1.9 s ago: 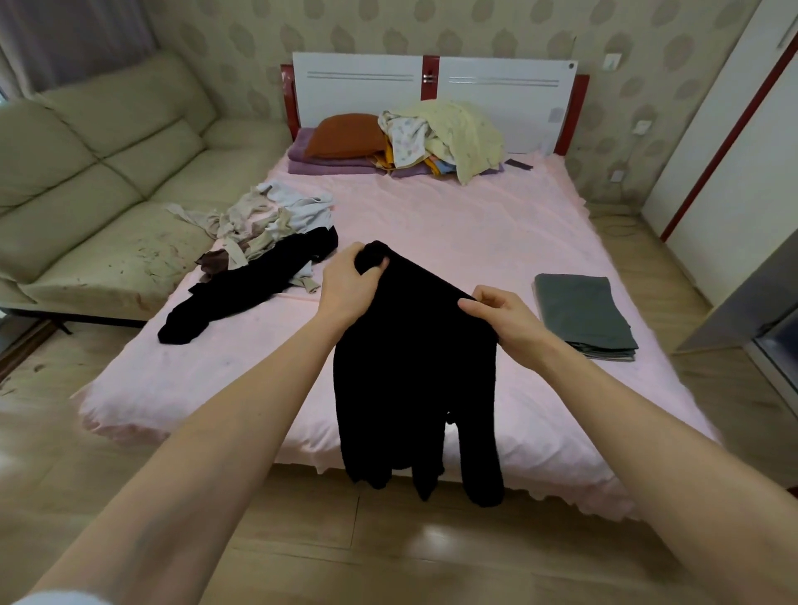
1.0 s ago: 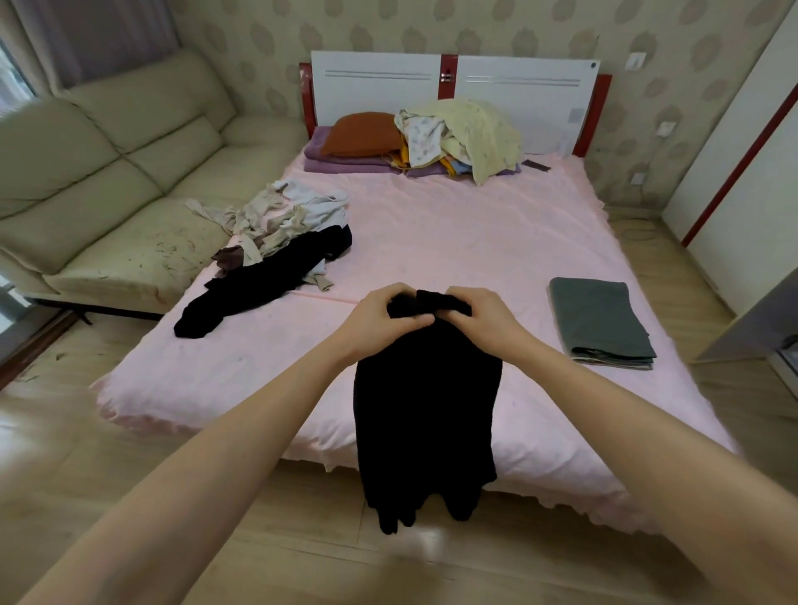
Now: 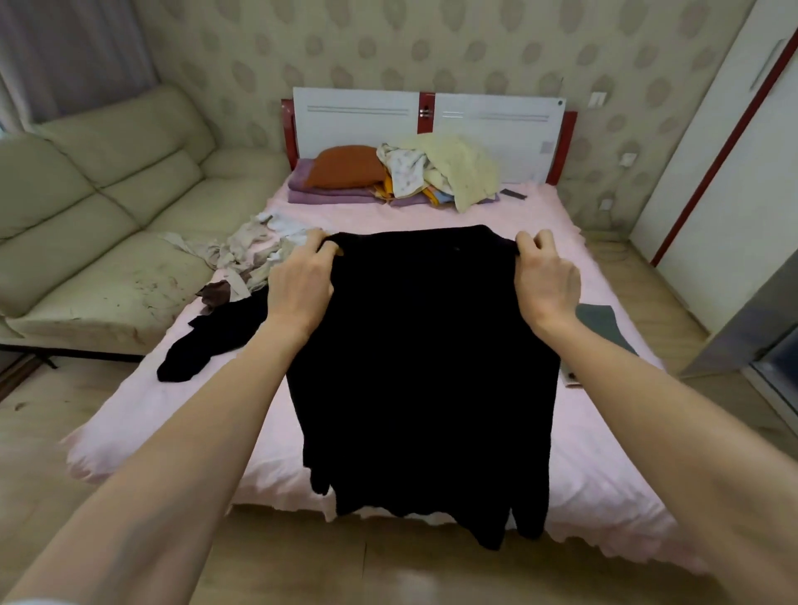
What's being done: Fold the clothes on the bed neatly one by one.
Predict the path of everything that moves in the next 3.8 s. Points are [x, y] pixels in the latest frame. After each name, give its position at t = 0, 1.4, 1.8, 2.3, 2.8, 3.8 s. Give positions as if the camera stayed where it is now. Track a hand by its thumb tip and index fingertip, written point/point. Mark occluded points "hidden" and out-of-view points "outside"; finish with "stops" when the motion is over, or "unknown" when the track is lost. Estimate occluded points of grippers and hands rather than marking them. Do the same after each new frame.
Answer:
black long-sleeved sweater: [426, 372] [411, 329] [410, 328] [412, 322] [418, 327] [408, 338]
left hand: [327, 268]/[333, 261] [390, 291]/[379, 289] [386, 286]/[377, 285] [411, 293]/[411, 284] [442, 301]/[439, 290] [462, 344]/[459, 327]
right hand: [529, 256]/[526, 250] [433, 288]/[435, 293] [431, 285]/[432, 287] [440, 293]/[445, 295] [485, 304]/[484, 307] [504, 353]/[509, 334]

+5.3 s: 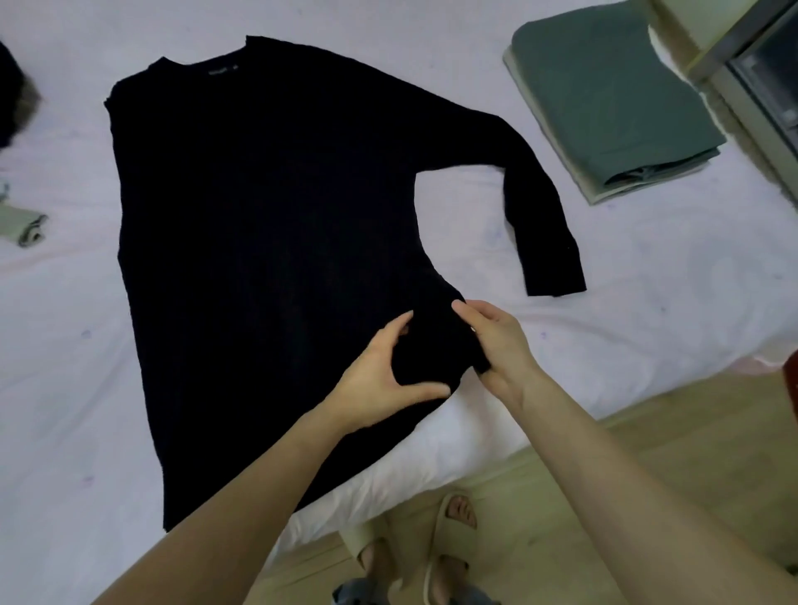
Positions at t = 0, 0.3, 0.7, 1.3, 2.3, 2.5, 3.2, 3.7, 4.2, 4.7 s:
black long-sleeved sweater: [281, 256] [281, 256] [288, 257] [301, 267] [327, 275] [327, 271] [264, 268] [152, 264] outside [192, 264]
left hand: [448, 382]/[418, 313] [410, 306]/[428, 306] [370, 308]/[445, 332] [441, 373]/[476, 331] [469, 401]/[482, 379] [459, 416]/[468, 395] [149, 377]/[137, 374] outside outside [64, 380]/[80, 368]
right hand: [454, 304]/[446, 309] [457, 324]/[435, 303] [432, 343]/[420, 322] [564, 362]/[538, 336] [575, 377]/[559, 373] [567, 409]/[549, 392] [168, 358]/[169, 338] [67, 354]/[46, 276] outside [108, 326]/[111, 312]

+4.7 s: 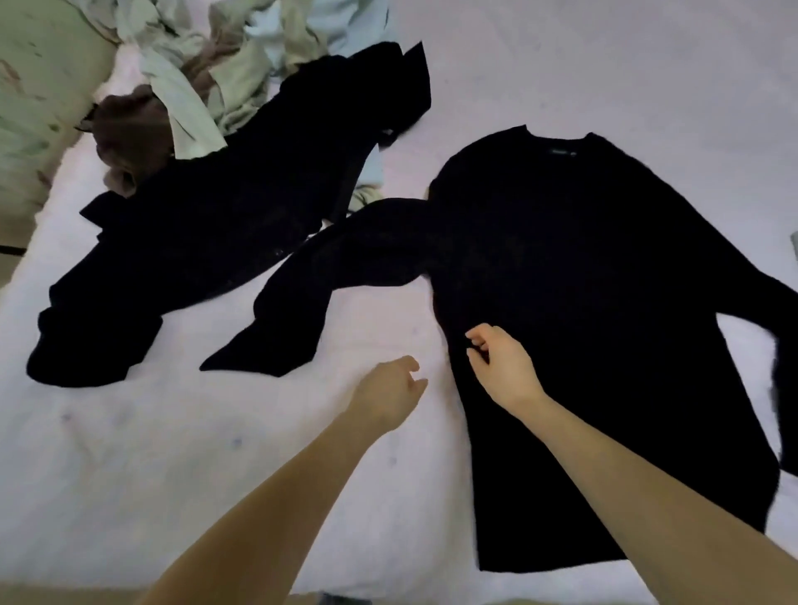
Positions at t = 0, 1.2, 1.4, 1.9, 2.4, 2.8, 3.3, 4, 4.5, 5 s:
black long-sleeved sweater: [592, 343] [666, 451] [650, 431] [632, 397] [677, 437] [646, 415] [648, 409] [690, 419] [688, 425] [708, 444]
left hand: [422, 377]/[415, 365] [451, 528]/[450, 532] [470, 531]/[457, 523] [481, 570]/[489, 537] [476, 582]/[478, 560] [596, 568]/[608, 529] [672, 532]/[700, 495] [661, 556]/[687, 507] [552, 551]/[545, 510] [546, 578]/[538, 546]
right hand: [470, 348]/[465, 334] [514, 567]/[491, 551] [541, 564]/[518, 537] [638, 551]/[614, 520] [686, 571]/[659, 551] [721, 575]/[719, 543] [746, 541]/[736, 499] outside/[788, 544] [766, 549]/[747, 527] outside/[795, 533]

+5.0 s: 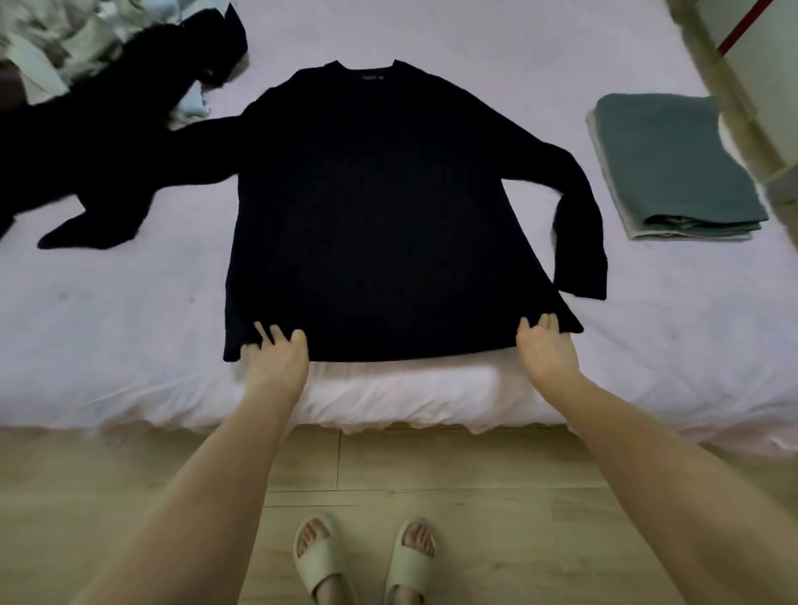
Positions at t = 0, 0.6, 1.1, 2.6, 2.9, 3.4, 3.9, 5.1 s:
black long-sleeved sweater: [380, 212] [379, 232] [381, 231] [303, 165] [278, 147] [220, 128] [201, 144] [258, 122]
left hand: [278, 345]/[287, 333] [299, 366]/[298, 355] [331, 355]/[312, 325] [104, 244]/[81, 226] [68, 213]/[70, 215] outside outside [114, 104]/[117, 94]
right hand: [542, 342]/[531, 315] [514, 356]/[509, 356] [488, 365]/[519, 341] [156, 182]/[116, 160] [119, 185]/[121, 189] [59, 133]/[64, 140] [72, 159]/[77, 167] [151, 84]/[141, 84]

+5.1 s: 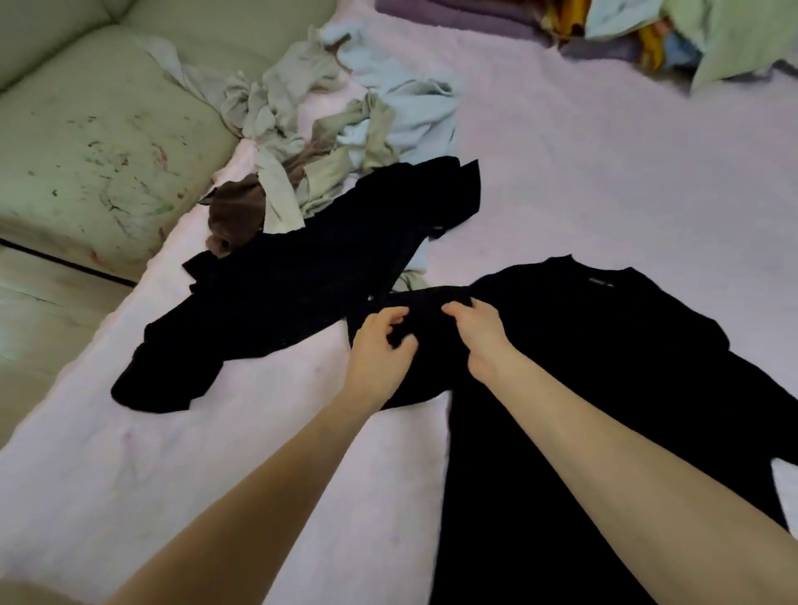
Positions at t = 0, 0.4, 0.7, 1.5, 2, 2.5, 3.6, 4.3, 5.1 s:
black long-sleeved sweater: [598, 437] [623, 473] [614, 476] [623, 463] [594, 429] [597, 423] [603, 461] [612, 463] [716, 454]
left hand: [411, 335]/[406, 310] [538, 402]/[562, 360] [537, 429]/[586, 395] [481, 416]/[504, 372] [461, 406]/[475, 388] [459, 389]/[460, 398] [582, 429]/[555, 360] [597, 432]/[586, 383] outside
right hand: [444, 308]/[434, 304] [713, 387]/[706, 379] [710, 479]/[718, 469] [559, 362]/[559, 345] [476, 297]/[480, 302] [476, 278]/[468, 275] [692, 452]/[700, 450] [708, 498]/[731, 485] outside

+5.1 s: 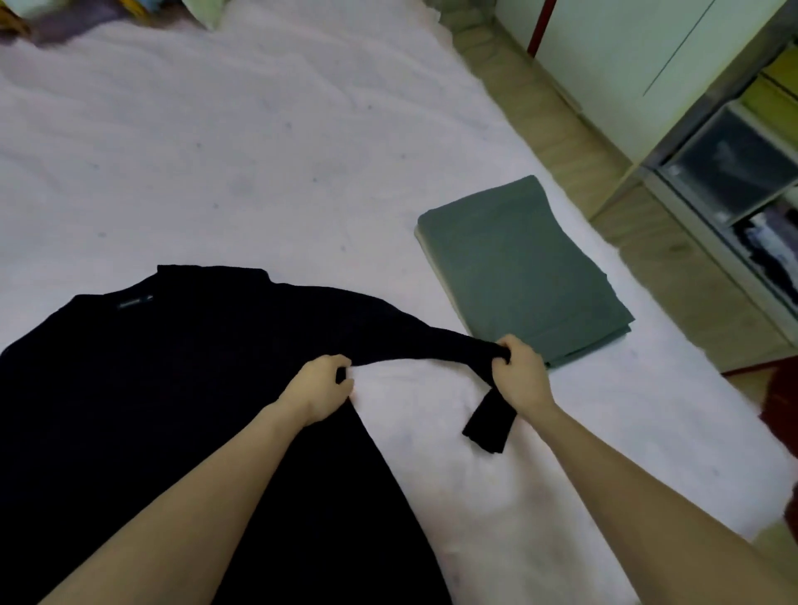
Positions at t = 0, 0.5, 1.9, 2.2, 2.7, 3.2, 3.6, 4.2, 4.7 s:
black long-sleeved sweater: [212, 449] [254, 384] [326, 338] [339, 334] [440, 339] [467, 334] [461, 343] [465, 337] [244, 386]
left hand: [351, 377]/[350, 360] [482, 322]/[477, 283] [518, 318]/[514, 298] [528, 340]/[513, 331] [571, 311]/[567, 317] [583, 278]/[584, 287] [591, 277]/[605, 267] [549, 281]/[553, 274] [434, 270]/[438, 281]
right hand: [501, 361]/[494, 355] [576, 305]/[573, 286] [616, 319]/[611, 334] [597, 326]/[624, 334] [621, 295]/[626, 302] [626, 280]/[623, 293] [627, 321]/[642, 325] [613, 306]/[619, 317] [496, 286]/[481, 276]

